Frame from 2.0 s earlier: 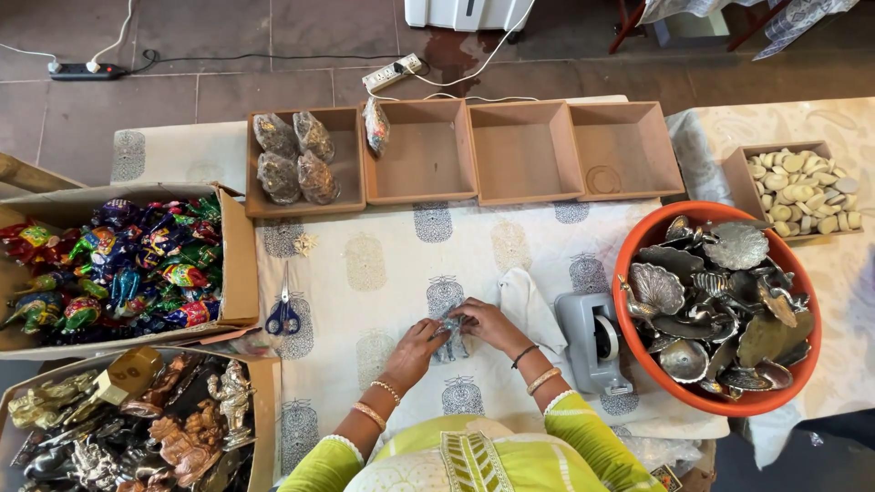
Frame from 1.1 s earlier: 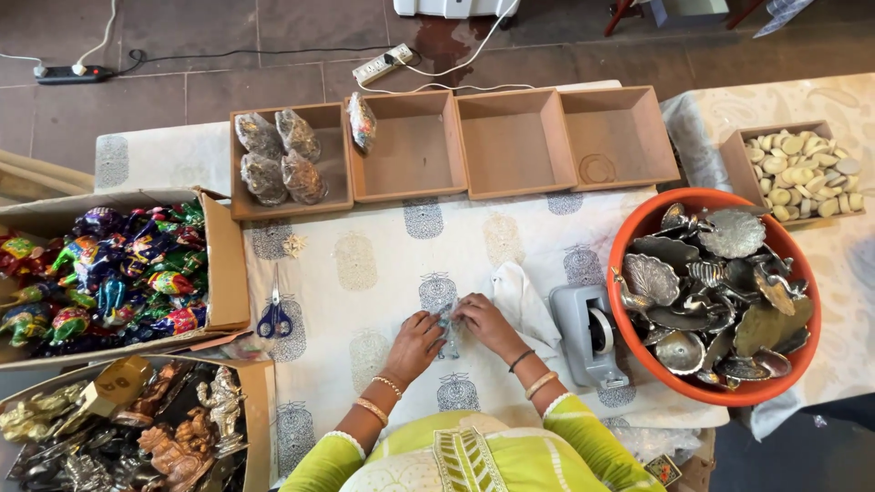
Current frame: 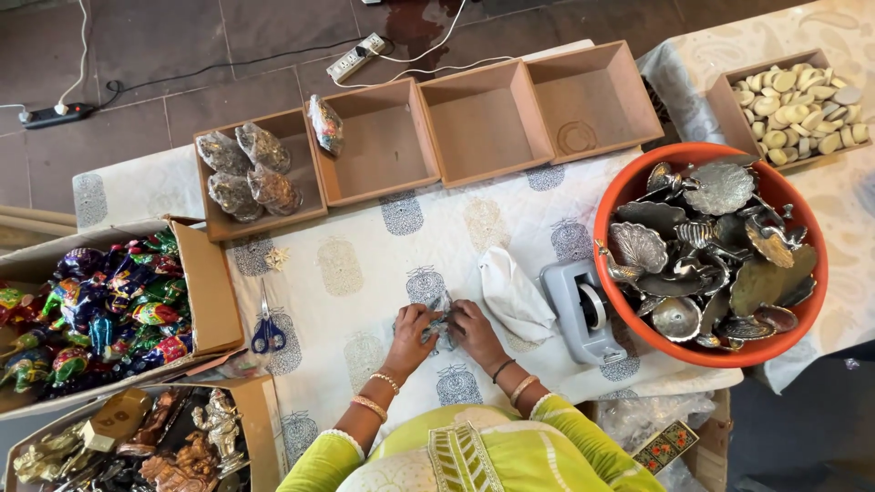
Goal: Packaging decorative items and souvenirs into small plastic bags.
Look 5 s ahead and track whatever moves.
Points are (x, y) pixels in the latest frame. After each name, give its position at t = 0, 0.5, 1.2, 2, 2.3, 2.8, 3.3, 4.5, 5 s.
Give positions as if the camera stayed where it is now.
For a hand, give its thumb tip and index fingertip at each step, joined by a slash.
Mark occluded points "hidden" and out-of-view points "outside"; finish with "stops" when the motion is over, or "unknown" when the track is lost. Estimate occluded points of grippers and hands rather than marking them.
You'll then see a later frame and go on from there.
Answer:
left hand: (435, 336)/(440, 312) (434, 336)/(438, 315) (434, 337)/(443, 313) (432, 337)/(441, 312) (432, 336)/(442, 315) (431, 337)/(440, 315) (433, 331)/(435, 319) (413, 307)/(416, 298) (404, 330)/(413, 328)

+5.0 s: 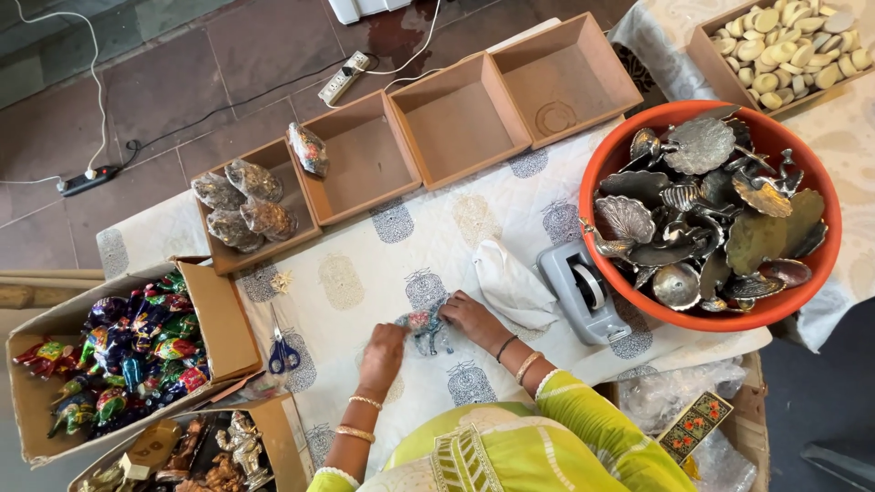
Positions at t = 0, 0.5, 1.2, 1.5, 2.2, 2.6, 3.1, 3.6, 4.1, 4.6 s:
left hand: (401, 336)/(410, 334) (400, 314)/(402, 311) (398, 338)/(397, 333) stops

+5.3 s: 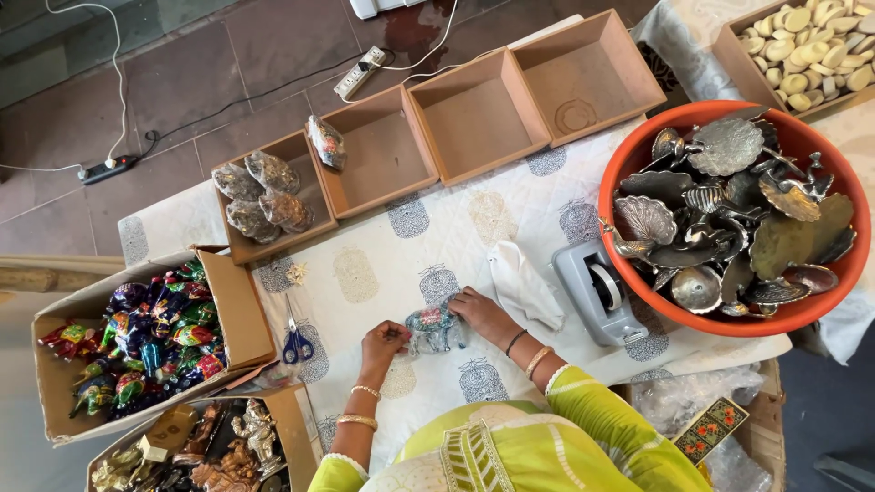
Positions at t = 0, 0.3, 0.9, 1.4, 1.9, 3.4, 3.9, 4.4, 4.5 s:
left hand: (406, 335)/(406, 331) (411, 331)/(405, 322) (401, 334)/(402, 324) (412, 332)/(409, 328) (399, 326)/(401, 320) (439, 323)/(444, 310) stops
right hand: (457, 314)/(452, 312) (456, 314)/(451, 312) (456, 315)/(453, 314) (456, 315)/(450, 312) (455, 313)/(451, 311) (466, 302)/(463, 294) (458, 320)/(451, 306) (449, 302)/(447, 301) (450, 301)/(447, 299)

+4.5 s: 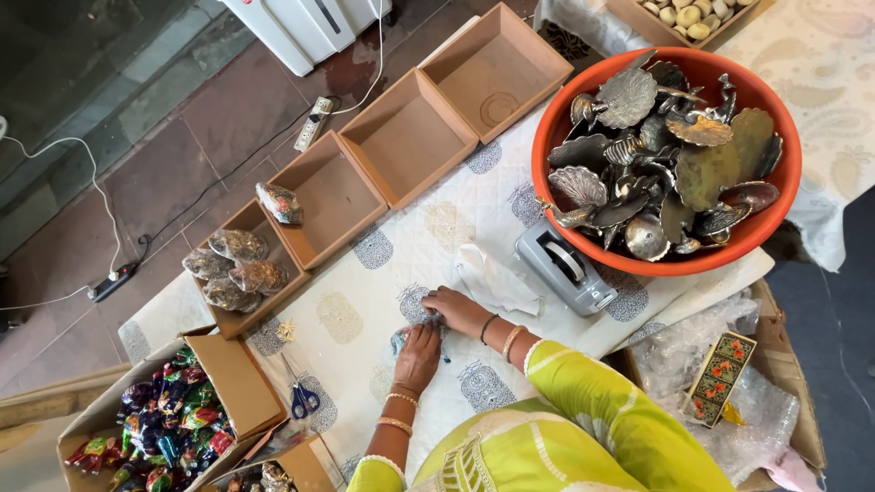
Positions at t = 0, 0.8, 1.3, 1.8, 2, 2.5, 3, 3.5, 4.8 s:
right hand: (438, 316)/(434, 315) (443, 328)/(435, 322) (436, 315)/(436, 320) (437, 313)/(436, 319) (439, 317)/(437, 319) (467, 320)/(470, 312) (609, 289)/(608, 284) (602, 298)/(606, 297) (449, 322)/(449, 324)

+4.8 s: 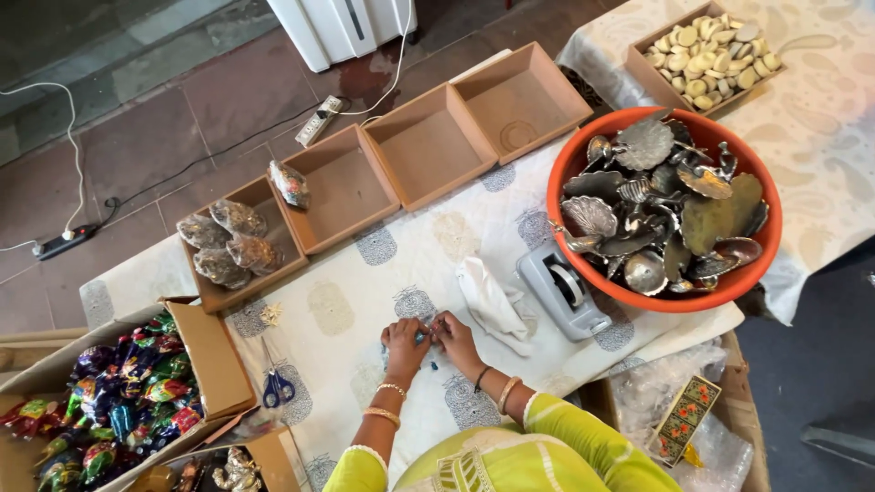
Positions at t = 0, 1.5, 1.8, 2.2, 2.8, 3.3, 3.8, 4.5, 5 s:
left hand: (429, 338)/(425, 332) (429, 339)/(425, 330) (429, 338)/(426, 329) (428, 338)/(423, 326) (411, 348)/(403, 324) (417, 346)/(400, 337) (425, 350)/(408, 329) (428, 344)/(410, 327) (425, 334)/(403, 331)
right hand: (433, 327)/(433, 329) (432, 334)/(431, 323) (435, 334)/(432, 318) (429, 335)/(425, 319) (445, 351)/(440, 341) (429, 334)/(431, 321) (432, 332)/(433, 324) (432, 329)/(435, 327) (418, 366)/(422, 331)

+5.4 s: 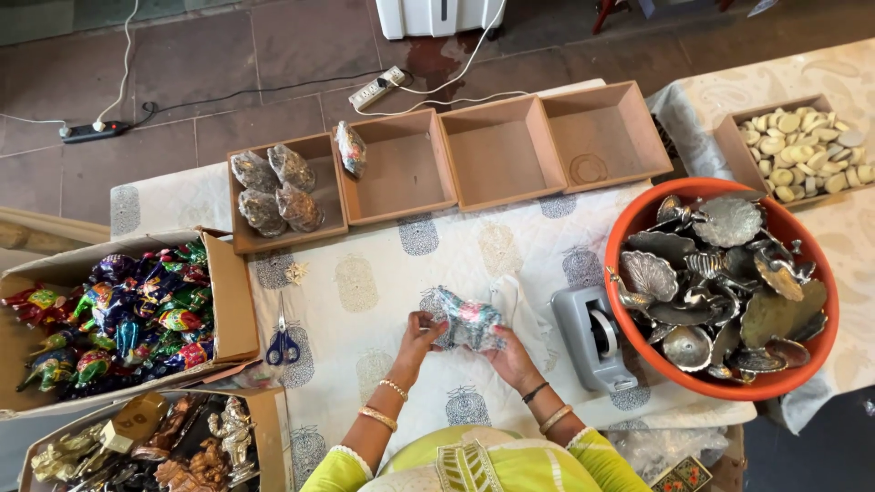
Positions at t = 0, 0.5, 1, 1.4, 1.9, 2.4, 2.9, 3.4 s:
painted blue animal figurine in clear plastic bag: (466, 323) (451, 323) (439, 320) stops
left hand: (444, 323)/(435, 318) (438, 319)/(437, 316) (424, 317)/(424, 312) (415, 319)/(416, 312) stops

